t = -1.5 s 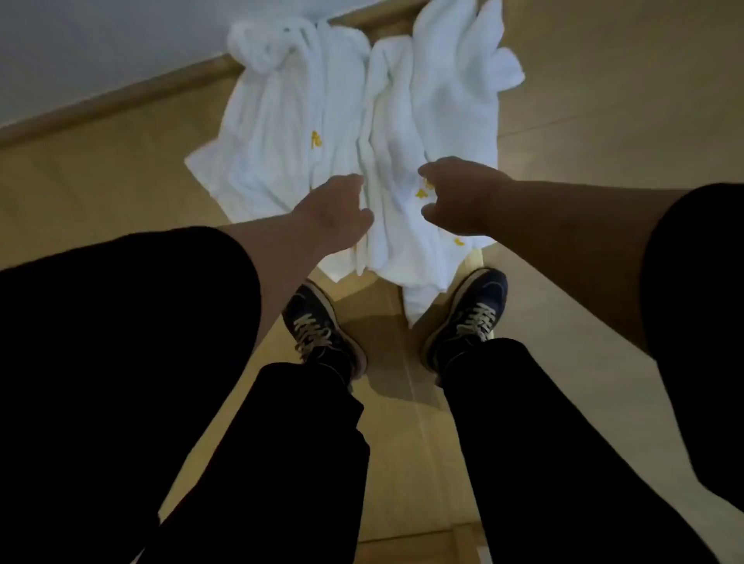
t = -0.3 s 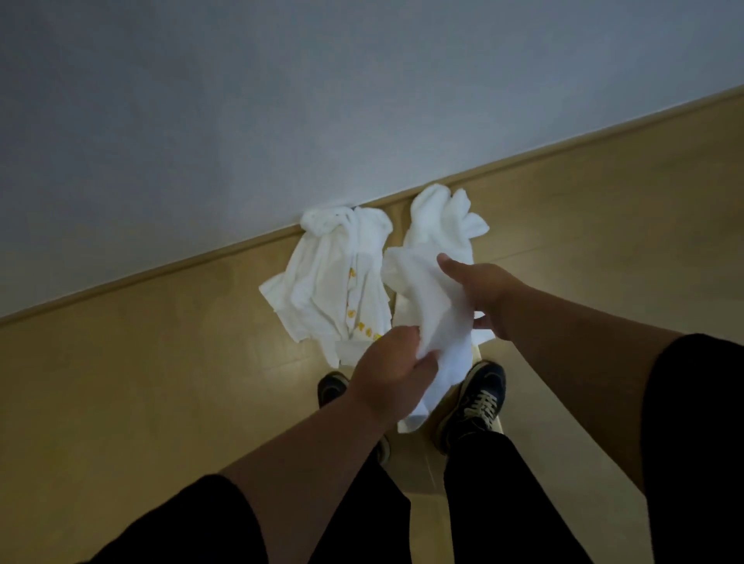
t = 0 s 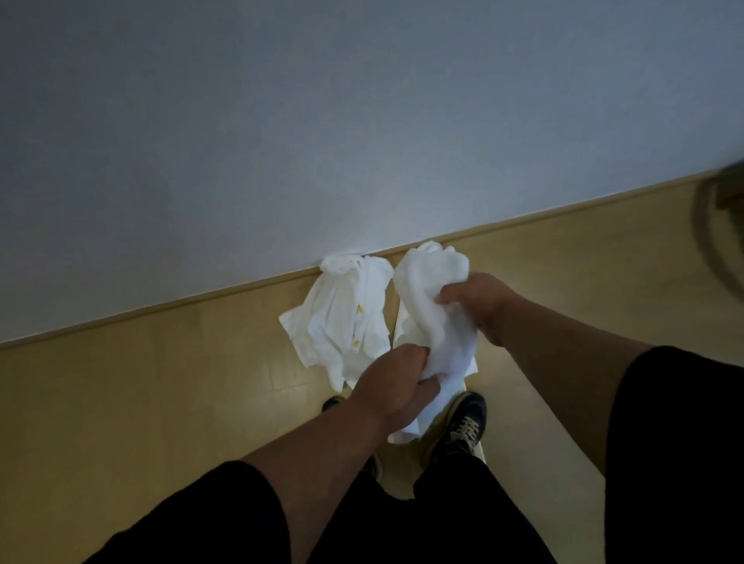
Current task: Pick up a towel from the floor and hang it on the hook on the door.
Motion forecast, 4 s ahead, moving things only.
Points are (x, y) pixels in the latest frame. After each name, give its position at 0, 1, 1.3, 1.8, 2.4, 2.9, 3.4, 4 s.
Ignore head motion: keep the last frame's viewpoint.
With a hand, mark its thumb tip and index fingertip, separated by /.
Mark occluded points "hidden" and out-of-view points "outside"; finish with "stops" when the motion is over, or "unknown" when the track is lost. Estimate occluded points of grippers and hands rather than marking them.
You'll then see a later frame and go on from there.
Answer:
left hand: (440, 372)/(425, 374) (505, 240)/(596, 73) unknown

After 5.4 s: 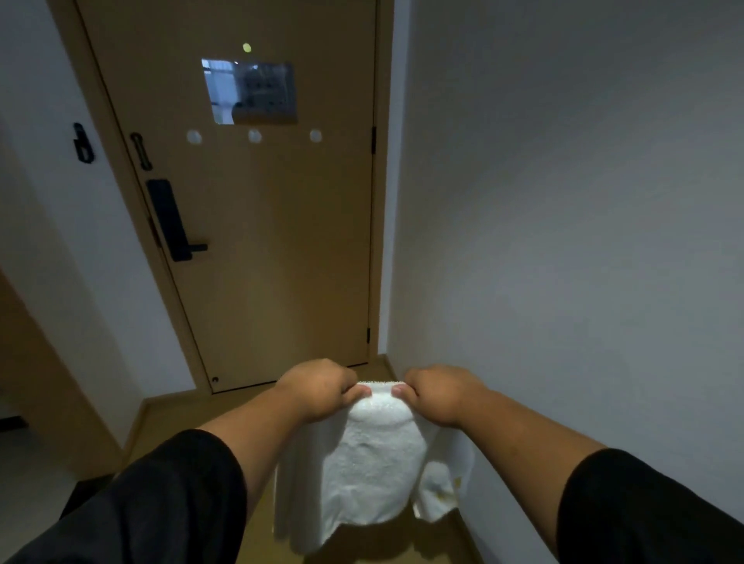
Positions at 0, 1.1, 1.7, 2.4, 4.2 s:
white towel with yellow lettering: (372, 465) (365, 274) (331, 228) (327, 179) (315, 177)
left hand: (370, 387)/(342, 396) (354, 239)/(340, 249) (326, 200)/(317, 208) (309, 132)/(305, 137) (295, 178)/(289, 186)
right hand: (392, 384)/(409, 393) (367, 237)/(373, 246) (336, 199)/(343, 206) (324, 134)/(327, 142) (323, 181)/(325, 181)

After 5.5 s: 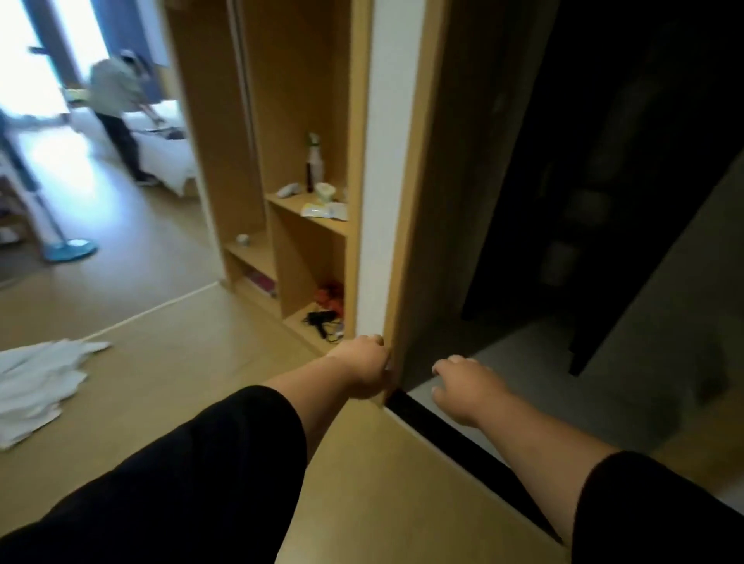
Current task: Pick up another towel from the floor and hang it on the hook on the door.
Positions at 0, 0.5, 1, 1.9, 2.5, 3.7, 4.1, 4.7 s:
left hand: (395, 372)/(385, 362) (137, 400)/(124, 391) outside outside outside outside outside outside
right hand: (433, 382)/(433, 365) (192, 385)/(193, 364) outside outside outside outside outside outside/(1, 391)

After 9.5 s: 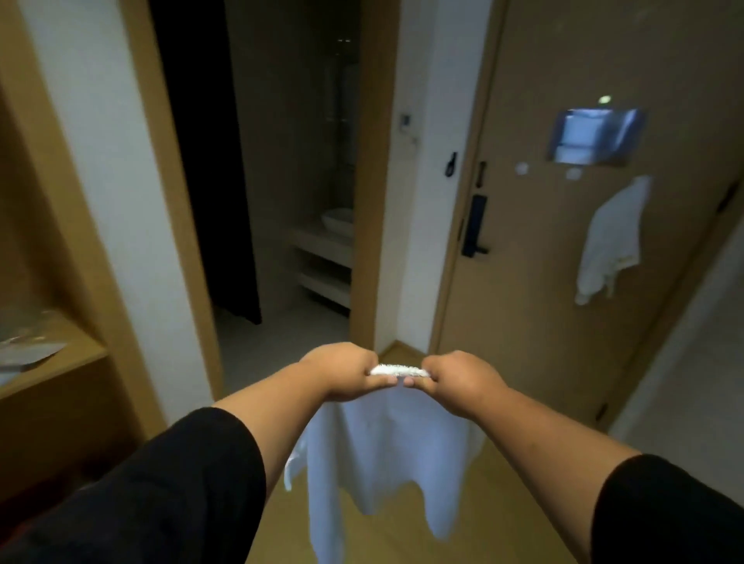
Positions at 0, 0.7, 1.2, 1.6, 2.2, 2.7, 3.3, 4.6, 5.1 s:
white towel with yellow lettering: (389, 442) (502, 349) (530, 308) (557, 272) (549, 256) (564, 237) (557, 256) stops
left hand: (397, 377)/(365, 384) (505, 235)/(482, 241) (542, 211)/(519, 218) (571, 182)/(553, 190) (558, 172)/(546, 181) (565, 159)/(558, 165) (559, 178)/(554, 185) (596, 215)/(597, 217) (655, 270)/(674, 269)
right hand: (403, 377)/(433, 387) (525, 240)/(537, 254) (559, 211)/(567, 221) (589, 183)/(593, 190) (575, 176)/(580, 183) (584, 162)/(590, 170) (577, 179)/(577, 188) (610, 216)/(621, 216) (672, 275)/(692, 279)

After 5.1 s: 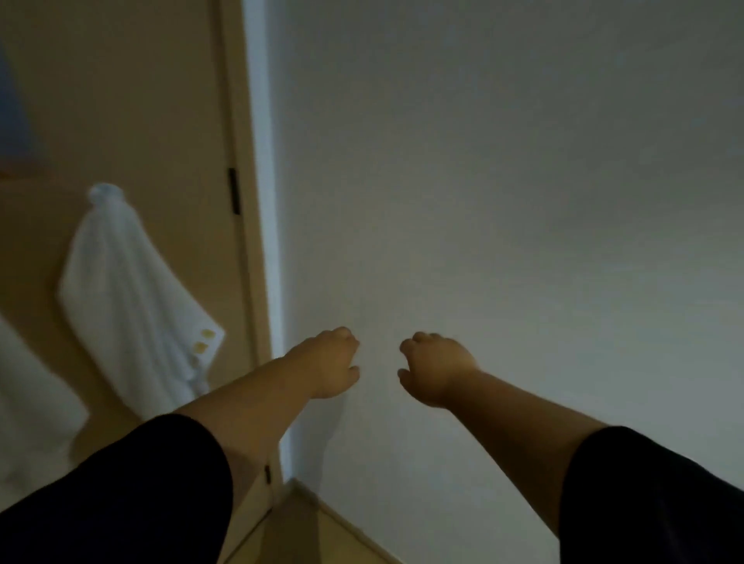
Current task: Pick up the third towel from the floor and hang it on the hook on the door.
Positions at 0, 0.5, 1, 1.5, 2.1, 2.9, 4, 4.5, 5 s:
left hand: (361, 367)/(356, 340) outside/(740, 458) outside unknown
right hand: (399, 363)/(404, 347) outside outside unknown

